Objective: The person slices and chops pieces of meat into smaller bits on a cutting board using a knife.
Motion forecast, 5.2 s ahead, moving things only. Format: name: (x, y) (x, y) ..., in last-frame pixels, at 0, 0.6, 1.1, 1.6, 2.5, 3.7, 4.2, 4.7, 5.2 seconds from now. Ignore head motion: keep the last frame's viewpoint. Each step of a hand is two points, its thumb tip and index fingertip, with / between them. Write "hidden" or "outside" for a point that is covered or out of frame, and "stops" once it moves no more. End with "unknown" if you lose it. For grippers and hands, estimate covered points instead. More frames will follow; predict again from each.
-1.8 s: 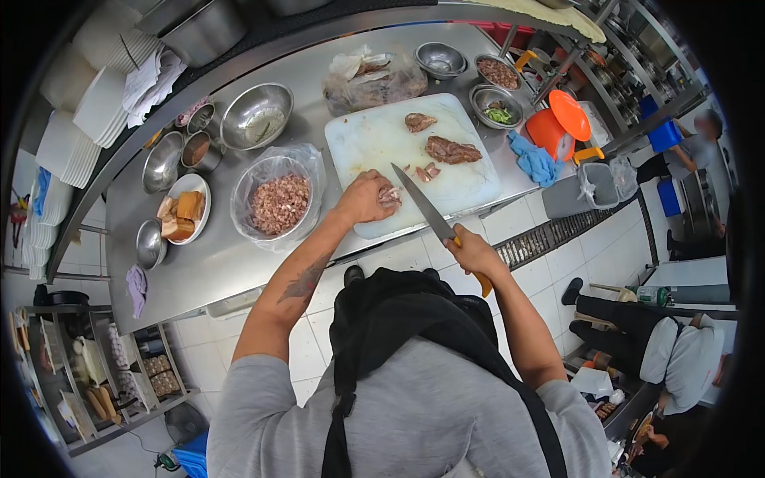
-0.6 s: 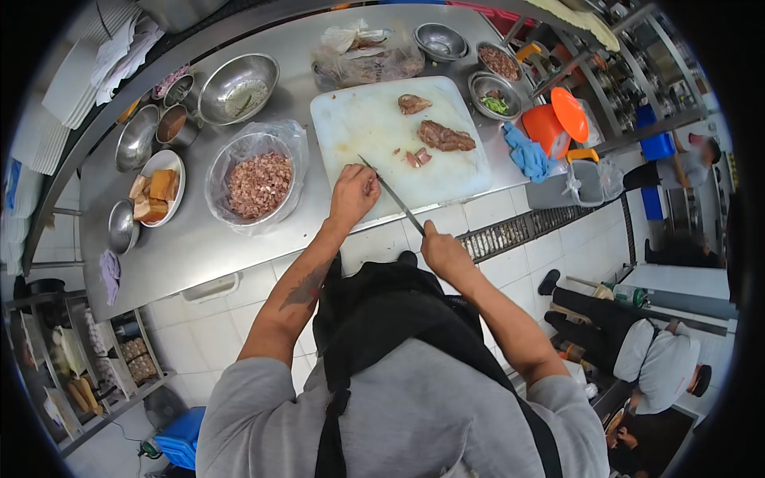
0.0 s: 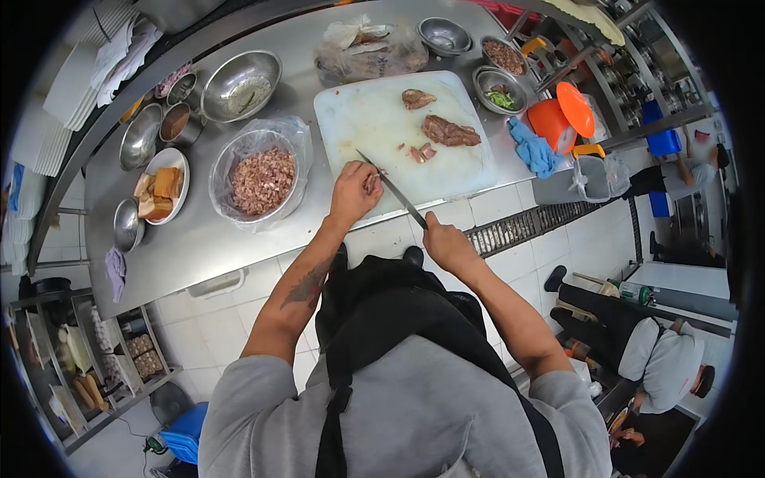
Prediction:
large knife with yellow handle: (408, 206) (403, 204) (420, 220) (414, 214) (400, 206) (399, 215) (398, 203) (401, 209) (412, 229)
left hand: (375, 186)/(373, 181) (372, 186)/(371, 181) (371, 183)/(369, 178) (368, 188)/(367, 182) (365, 188)/(362, 181) (360, 193)/(359, 188) (353, 195)/(354, 187) (346, 196)/(348, 185) (356, 202)/(354, 196)
right hand: (429, 233)/(432, 227) (424, 233)/(428, 227) (442, 241)/(445, 234) (439, 242)/(443, 236) (426, 231)/(426, 225) (426, 241)/(431, 236) (422, 231)/(429, 223) (415, 229)/(423, 223) (434, 255)/(439, 245)

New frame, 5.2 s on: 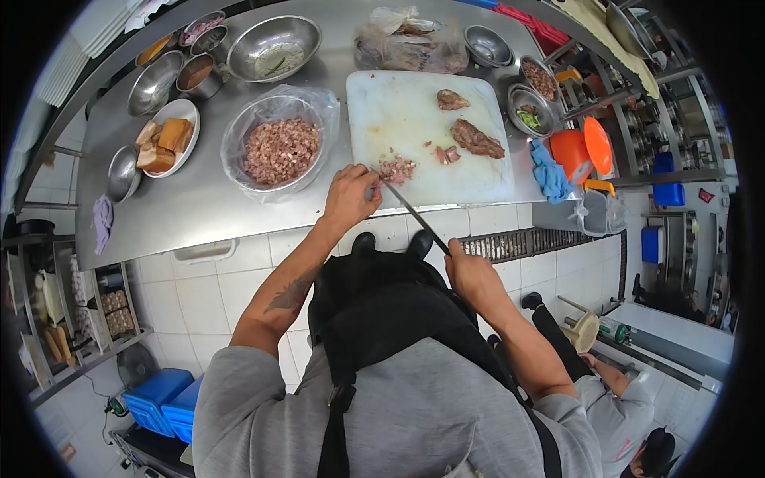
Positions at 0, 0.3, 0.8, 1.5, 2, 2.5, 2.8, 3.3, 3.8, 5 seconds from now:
large knife with yellow handle: (428, 228) (421, 221) (427, 234) (416, 215) (432, 203) (493, 200) (500, 206) (472, 200) (451, 215) (443, 219)
bunch of pink meat strips: (392, 172) (393, 171) (394, 172) (411, 171) hidden hidden hidden hidden hidden hidden
small pink meat slice: (441, 155) (441, 155) (441, 155) (441, 155) (441, 155) (441, 155) (447, 156) (428, 170) (405, 168) (404, 170)
left hand: (374, 191)/(374, 184) (375, 191)/(377, 185) (370, 193)/(372, 188) (421, 158)/(407, 135) (242, 107)/(253, 103) (430, 153)/(438, 150) (448, 167)/(452, 160) (421, 183)/(427, 166) (406, 172)/(416, 168) (402, 172)/(408, 171)
right hand: (447, 259)/(452, 250) (442, 251)/(449, 245) (445, 263)/(453, 256) (414, 228)/(414, 229) (446, 230)/(452, 208) (494, 233)/(492, 231) (500, 237)/(499, 237) (478, 228)/(488, 226) (458, 246)/(469, 239) (455, 249)/(463, 243)

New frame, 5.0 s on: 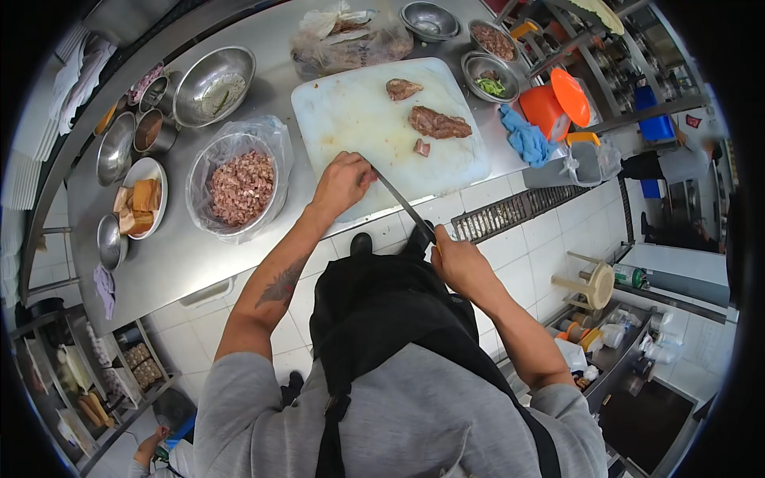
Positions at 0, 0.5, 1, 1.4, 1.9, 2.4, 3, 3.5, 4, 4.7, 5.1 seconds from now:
large knife with yellow handle: (416, 217) (423, 209) (439, 211) (445, 213) (433, 218) (414, 207) (422, 206) (425, 221) (419, 220) (415, 216) (427, 218)
left hand: (365, 178)/(371, 176) (357, 177)/(351, 168) (361, 165)/(373, 156) (371, 187)/(386, 178) (352, 181)/(352, 172) (361, 172)/(358, 161) (372, 180)/(367, 168) (368, 180)/(371, 173) (362, 181)/(361, 175) (357, 182)/(356, 177) (349, 179)/(348, 166)
right hand: (435, 246)/(442, 237) (435, 237)/(431, 230) (447, 240)/(446, 235) (451, 238)/(451, 235) (441, 243)/(447, 238) (426, 232)/(434, 221) (439, 233)/(448, 223) (443, 251)/(452, 239) (437, 249)/(443, 239) stops

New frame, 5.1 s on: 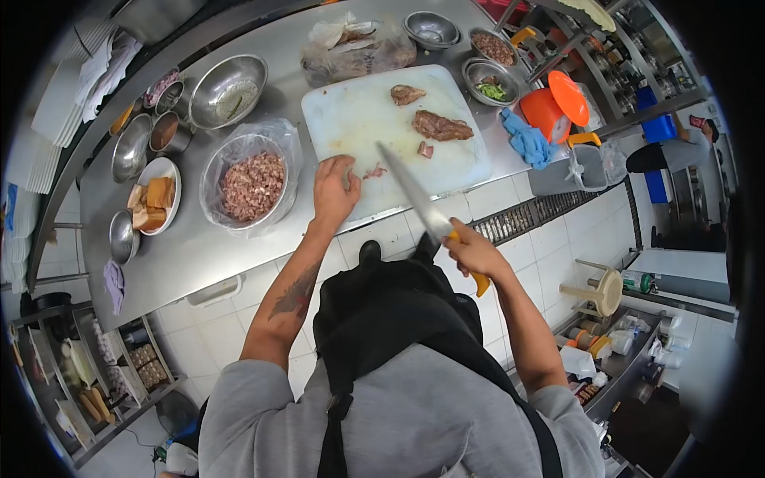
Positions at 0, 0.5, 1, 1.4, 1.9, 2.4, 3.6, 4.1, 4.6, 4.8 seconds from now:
large knife with yellow handle: (430, 215) (352, 216) (416, 178) (418, 213) (434, 221) (407, 226) (410, 208) (410, 209) (398, 209) (393, 196)
small squarish meat chunk: (426, 149) (426, 149) (426, 149) (427, 144) (367, 175) (357, 187) (373, 176) (373, 177) (369, 174) (376, 174)
left hand: (355, 178)/(354, 167) (280, 142)/(267, 121) (226, 165)/(236, 164) (427, 154)/(438, 149) (368, 179)/(373, 174) (354, 190)/(355, 183) (379, 175)/(381, 172) (378, 177)/(378, 172) (374, 174)/(373, 170) (364, 172)/(365, 170)
right hand: (441, 242)/(446, 241) (366, 236)/(368, 220) (430, 205)/(440, 198) (436, 242)/(444, 236) (447, 249)/(456, 244) (428, 250)/(434, 242) (416, 223)/(418, 199) (418, 223)/(420, 195) (407, 227)/(408, 199) (404, 232)/(400, 194)

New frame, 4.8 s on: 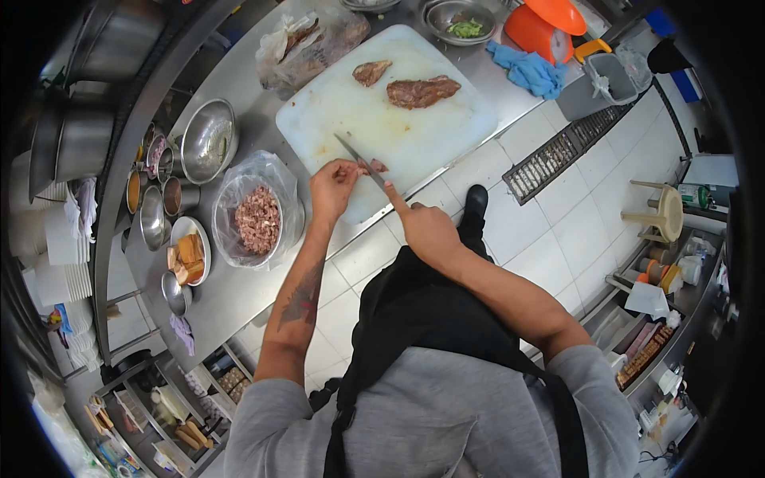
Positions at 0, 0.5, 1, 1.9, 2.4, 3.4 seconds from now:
large knife with yellow handle: (387, 189) (432, 179) (424, 191) (421, 191) (420, 192) (410, 196)
small squarish meat chunk: (372, 166) (360, 179) stops
right hand: (411, 222)/(394, 184) (451, 194)/(451, 182) (454, 214)/(455, 205) (449, 213)/(451, 203) (448, 212)/(452, 204) (446, 217)/(445, 206)

